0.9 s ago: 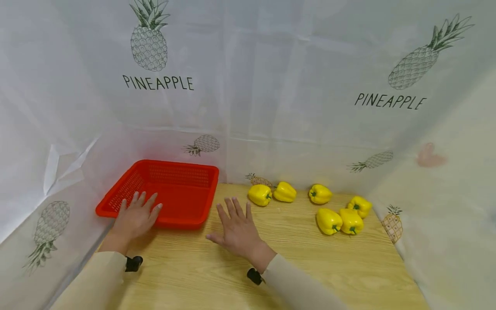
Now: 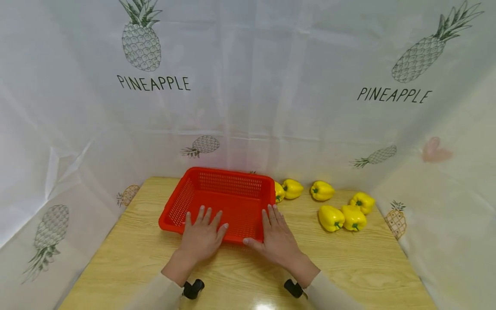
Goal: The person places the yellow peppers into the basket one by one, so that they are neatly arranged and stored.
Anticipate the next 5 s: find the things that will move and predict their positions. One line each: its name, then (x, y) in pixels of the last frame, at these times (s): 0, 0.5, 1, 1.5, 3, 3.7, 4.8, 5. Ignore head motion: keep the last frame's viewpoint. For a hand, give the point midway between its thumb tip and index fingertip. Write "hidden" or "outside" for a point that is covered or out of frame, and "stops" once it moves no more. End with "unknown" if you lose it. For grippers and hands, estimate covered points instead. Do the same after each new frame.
red plastic basket: (221, 205) (233, 212) (222, 219) stops
yellow bell pepper: (278, 192) (278, 192) (278, 192) (278, 192) (281, 190) (279, 189) (295, 212) (294, 211)
left hand: (223, 223) (192, 221) (175, 236) stops
right hand: (255, 228) (271, 235) (261, 241) (264, 241) (289, 195) (284, 196) (304, 212) (303, 213)

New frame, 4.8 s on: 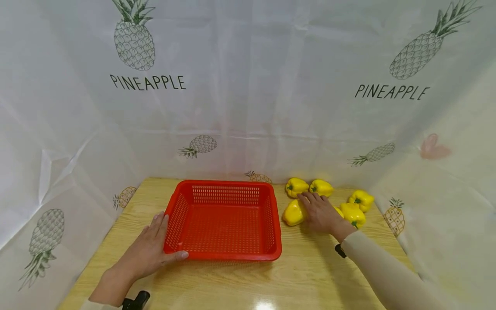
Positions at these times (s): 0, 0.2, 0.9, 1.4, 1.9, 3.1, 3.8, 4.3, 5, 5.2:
red plastic basket: (223, 220) (224, 220) (228, 221) (229, 220) (228, 221) (228, 221) (231, 221) (233, 222) hidden hidden
yellow bell pepper: (295, 213) (294, 212) (295, 212) (294, 211) (294, 211) (296, 205) (240, 182) (207, 202) (205, 209) (205, 210)
left hand: (175, 237) (175, 237) (179, 237) (178, 238) (178, 235) (178, 237) (182, 237) (185, 237) unknown
right hand: (303, 210) (301, 211) (298, 216) (300, 214) (299, 215) (301, 209) (244, 185) (210, 207) (207, 215) (207, 215)

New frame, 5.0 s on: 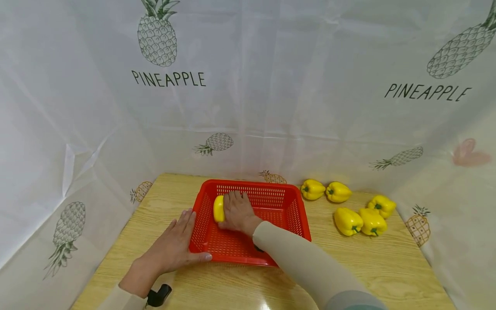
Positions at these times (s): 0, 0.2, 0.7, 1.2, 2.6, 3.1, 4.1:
right hand: (222, 214) (222, 214) (221, 214) (223, 210) (342, 207) (351, 221) (343, 225)

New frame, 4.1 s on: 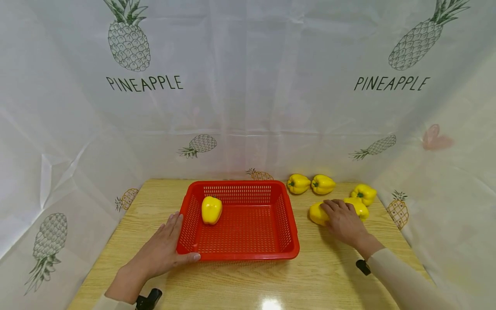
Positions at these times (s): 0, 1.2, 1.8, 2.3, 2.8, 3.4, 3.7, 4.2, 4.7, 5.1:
yellow bell pepper: (320, 214) (318, 214) (319, 215) (318, 215) (319, 214) (316, 211) (314, 208) (309, 201) (294, 189) (268, 183)
right hand: (328, 216) (324, 217) (324, 218) (325, 218) (324, 217) (322, 214) (319, 212) (314, 204) (299, 192) (271, 185)

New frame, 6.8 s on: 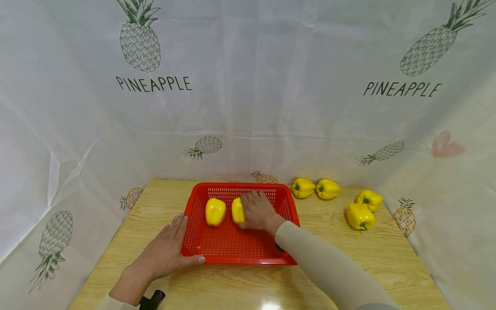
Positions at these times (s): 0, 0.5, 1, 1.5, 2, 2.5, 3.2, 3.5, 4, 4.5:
yellow bell pepper: (360, 216) (360, 216) (360, 216) (360, 216) (360, 216) (360, 216) (356, 212) (355, 210) (356, 212) (347, 214)
right hand: (241, 214) (241, 216) (240, 215) (240, 211) (246, 203) (274, 192) (342, 206) (358, 214) (362, 218) (352, 219)

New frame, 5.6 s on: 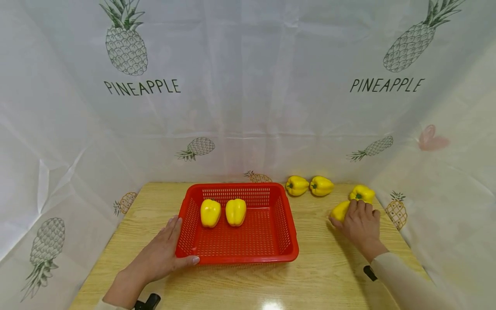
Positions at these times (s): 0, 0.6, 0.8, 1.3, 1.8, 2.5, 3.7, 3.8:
yellow bell pepper: (342, 212) (341, 212) (341, 212) (340, 212) (339, 212) (336, 209) (317, 200) (314, 199)
right hand: (349, 217) (348, 216) (347, 214) (346, 215) (345, 215) (343, 215) (323, 205) (322, 204)

